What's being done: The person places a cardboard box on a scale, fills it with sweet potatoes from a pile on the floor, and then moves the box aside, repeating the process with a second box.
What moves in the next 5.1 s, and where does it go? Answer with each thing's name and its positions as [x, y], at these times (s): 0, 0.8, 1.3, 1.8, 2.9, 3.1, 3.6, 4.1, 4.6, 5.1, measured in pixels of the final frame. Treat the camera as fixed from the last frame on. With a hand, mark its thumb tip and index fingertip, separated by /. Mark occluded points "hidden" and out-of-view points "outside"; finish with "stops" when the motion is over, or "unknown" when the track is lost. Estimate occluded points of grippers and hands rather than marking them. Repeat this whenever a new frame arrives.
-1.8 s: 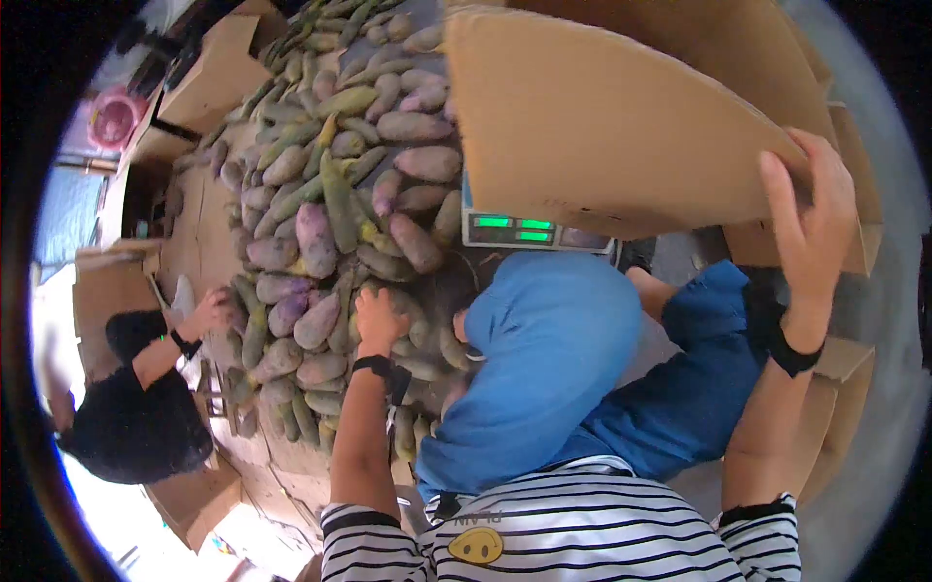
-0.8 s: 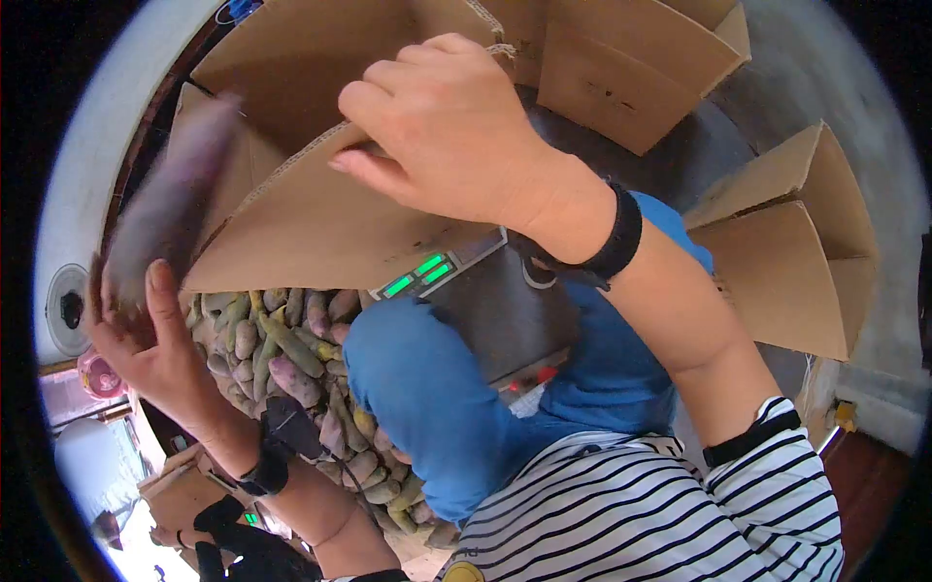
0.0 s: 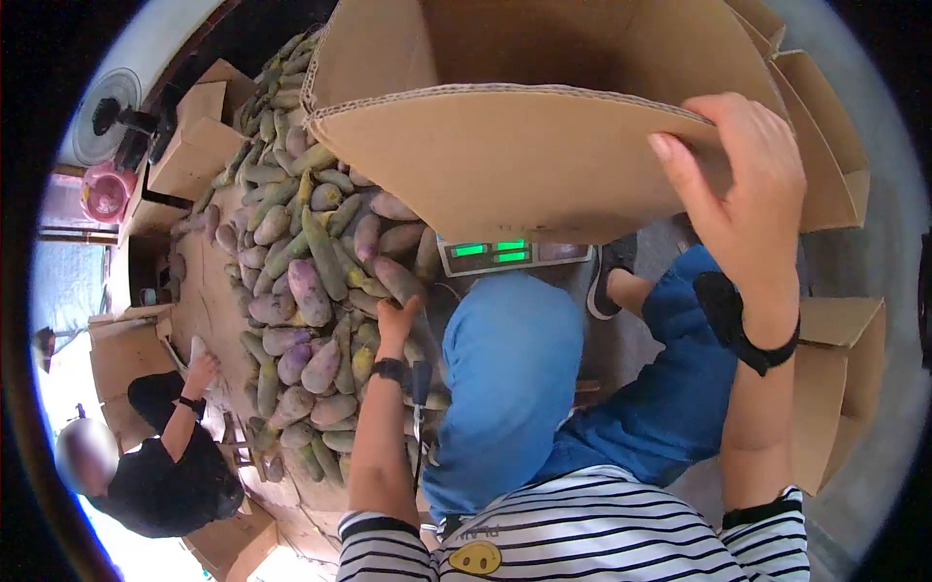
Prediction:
open cardboard box with creased flaps: [833, 378] [833, 378] [833, 378] [833, 378] [833, 378] [833, 378] [834, 406] [872, 344] [881, 287] [881, 287]
long reddish-brown sweet potato: [399, 281] [371, 298] outside hidden hidden hidden hidden hidden hidden hidden
left hand: [414, 297]/[392, 300] [370, 326]/[372, 319] [343, 71]/[247, 5] [410, 335]/[371, 280] [445, 337]/[413, 282] [431, 327]/[403, 276] [490, 351]/[444, 291] [449, 355]/[404, 307] [303, 231]/[277, 181] [350, 39]/[334, 53]
right hand: [665, 143]/[696, 121] [660, 138]/[695, 116] [671, 147]/[706, 135] [658, 150]/[687, 136] [855, 303]/[871, 298] [819, 364]/[828, 357] [836, 410]/[840, 423] [875, 356]/[877, 367] [880, 329]/[878, 321] unknown

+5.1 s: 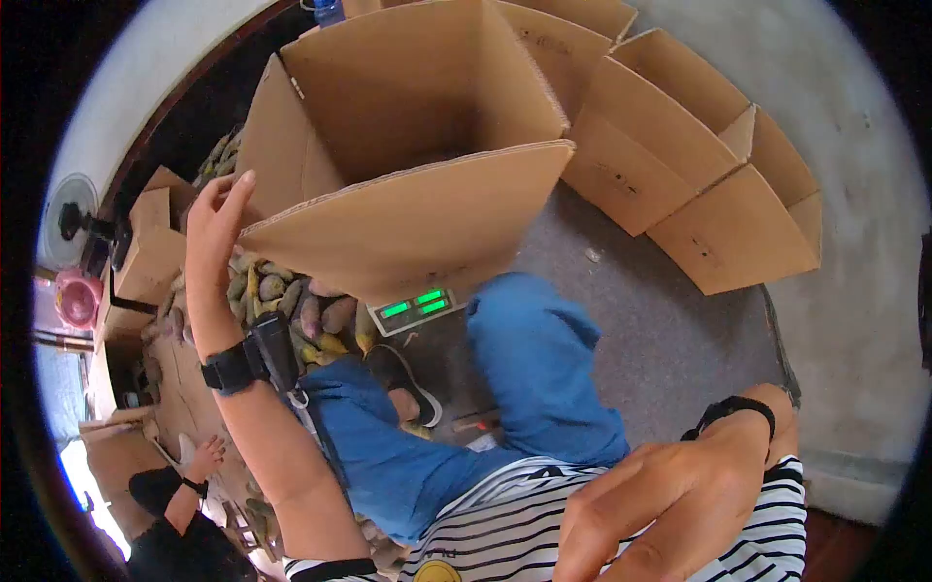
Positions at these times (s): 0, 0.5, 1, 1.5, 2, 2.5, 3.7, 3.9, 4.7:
plain open cardboard box: [408, 167] [408, 167] [447, 153] [718, 335] [716, 474] [716, 474] [716, 474] hidden hidden
open cardboard box with creased flaps: [743, 204] [743, 204] [743, 204] [743, 204] [743, 204] [781, 218] [684, 297] [629, 204] [381, 167]
left hand: [248, 172]/[244, 178] [248, 191]/[242, 183] [264, 154]/[257, 138] [707, 344]/[709, 324] [671, 325]/[689, 285] [312, 364]/[294, 340] [325, 364]/[297, 343] [325, 363]/[296, 342] [328, 357]/[301, 343]
right hand: outside [542, 26]/[576, 69] [578, 89]/[593, 101] [777, 434]/[770, 447] [855, 435]/[847, 439] [791, 234]/[811, 211] [769, 361]/[784, 368] [726, 330]/[758, 324] [364, 180]/[385, 156]

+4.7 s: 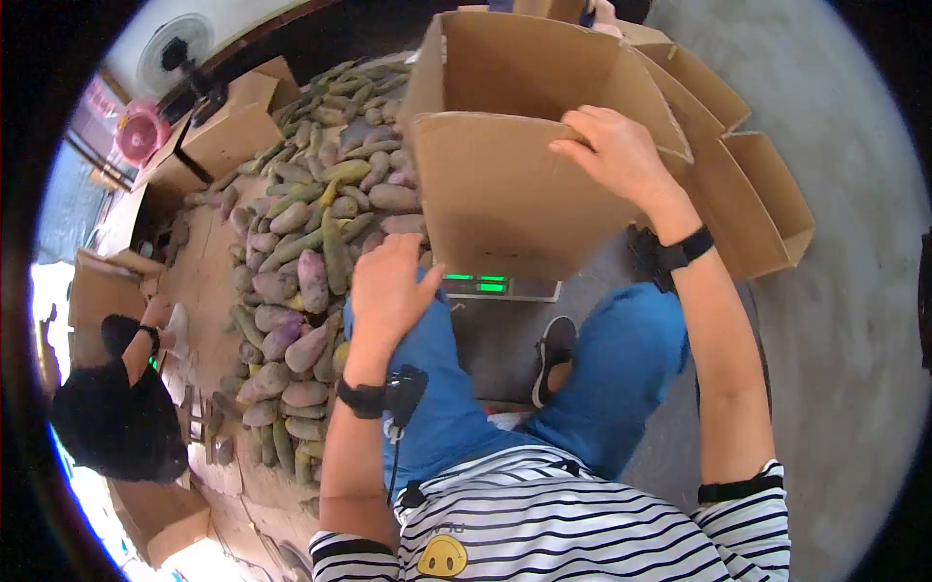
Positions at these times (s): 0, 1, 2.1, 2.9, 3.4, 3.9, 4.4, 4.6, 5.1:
pinkish-purple sweet potato: [307, 346] [307, 346] [314, 355] [494, 101] hidden hidden hidden hidden hidden
left hand: [435, 266]/[415, 244] [400, 267]/[387, 251] [328, 355]/[306, 346] [506, 125]/[467, 98] [506, 113]/[485, 121] [574, 204]/[565, 159] [558, 321]/[548, 267] [496, 304]/[477, 261] [351, 404]/[328, 391]
right hand: [559, 142]/[577, 136] [584, 156]/[599, 142] [586, 164]/[596, 149] [585, 173]/[607, 169] [582, 169]/[610, 169] [583, 164]/[609, 163] [582, 167]/[606, 160] [582, 165]/[608, 164] [580, 162]/[603, 154]

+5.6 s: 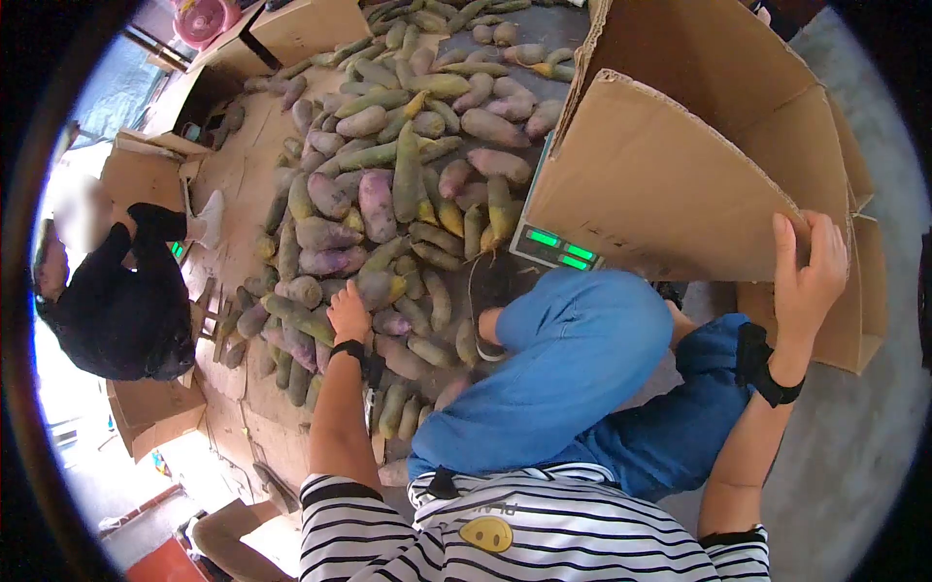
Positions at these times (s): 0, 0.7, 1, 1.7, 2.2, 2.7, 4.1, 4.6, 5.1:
cardboard box with printed symbols: hidden hidden hidden [802, 467] [802, 467] [802, 467] [795, 465] [828, 424] [820, 440]
plump gray-brown sweet potato: [377, 290] [442, 305] [673, 83] hidden hidden hidden hidden hidden hidden
long greenish sweet potato: [299, 317] [299, 317] [299, 317] [299, 317] [317, 246] [430, 26] hidden hidden hidden
left hand: [365, 312]/[353, 281] [445, 334]/[420, 299] [664, 203]/[589, 41] [404, 251]/[382, 222] [328, 317]/[329, 327] [403, 144]/[371, 114] [648, 349]/[670, 303] [627, 339]/[648, 294] [644, 353]/[670, 297]
right hand: [780, 215]/[798, 217] [781, 222]/[801, 225] [780, 230]/[800, 232] [780, 222]/[797, 229] [776, 208]/[796, 219] [787, 224]/[808, 237] [817, 473]/[816, 479] [814, 454]/[819, 454] [858, 397]/[869, 381]

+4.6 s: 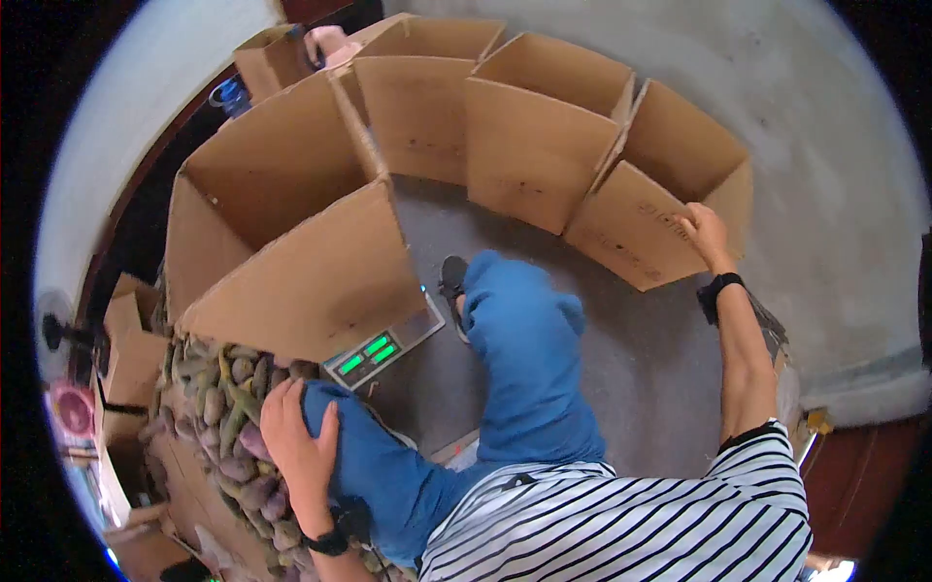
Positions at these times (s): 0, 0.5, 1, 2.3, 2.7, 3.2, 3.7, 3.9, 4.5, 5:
cardboard box with printed symbols: [663, 186] [615, 228] stops
long gray-brown sweet potato: hidden [334, 542] [334, 542] [321, 527] [144, 457] [178, 306] hidden hidden hidden hidden
dusty purple sweet potato: hidden [314, 547] [314, 547] [314, 547] [314, 547] [314, 547] [314, 547] [314, 547] [315, 536] [167, 434]
left hand: [324, 409]/[296, 383] [343, 404]/[302, 372] [299, 450]/[284, 441] [349, 527]/[321, 527] [167, 473]/[142, 489] [211, 280]/[171, 280] [302, 510]/[290, 515] [346, 544]/[345, 560] [322, 535]/[339, 537] [202, 455]/[214, 439]
right hand: [681, 217]/[688, 210] [561, 171]/[551, 147] [279, 259]/[266, 229] [285, 253]/[275, 231] unknown

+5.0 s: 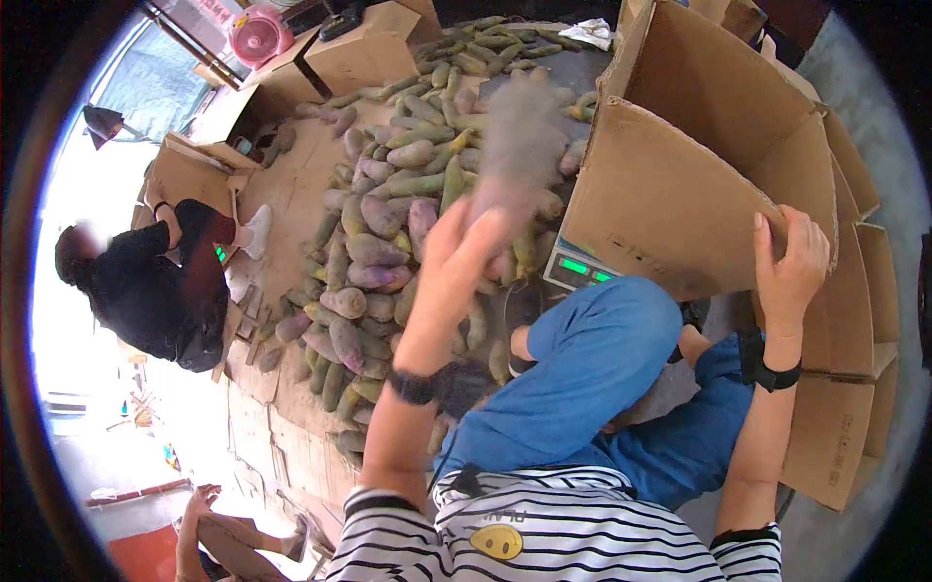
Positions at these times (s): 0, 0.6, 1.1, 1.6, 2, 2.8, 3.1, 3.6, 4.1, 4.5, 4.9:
gray sweet potato with purple tip: [347, 343] [347, 343] [345, 337] [356, 341] [396, 346] [704, 130] hidden hidden hidden hidden hidden
pinkish-brown sweet potato: [400, 342] [400, 342] [400, 342] [400, 342] [400, 342] [400, 342] [400, 342] [399, 342] [401, 348] [461, 282] [673, 63]
left hand: [495, 207]/[507, 206] [439, 276]/[416, 262] [359, 346]/[333, 353] [365, 342]/[343, 356] [399, 341]/[401, 354] [697, 162]/[637, 90] [498, 330]/[485, 313] [417, 343]/[396, 355] [409, 351]/[395, 360] [439, 293]/[447, 291] [616, 48]/[614, 46]

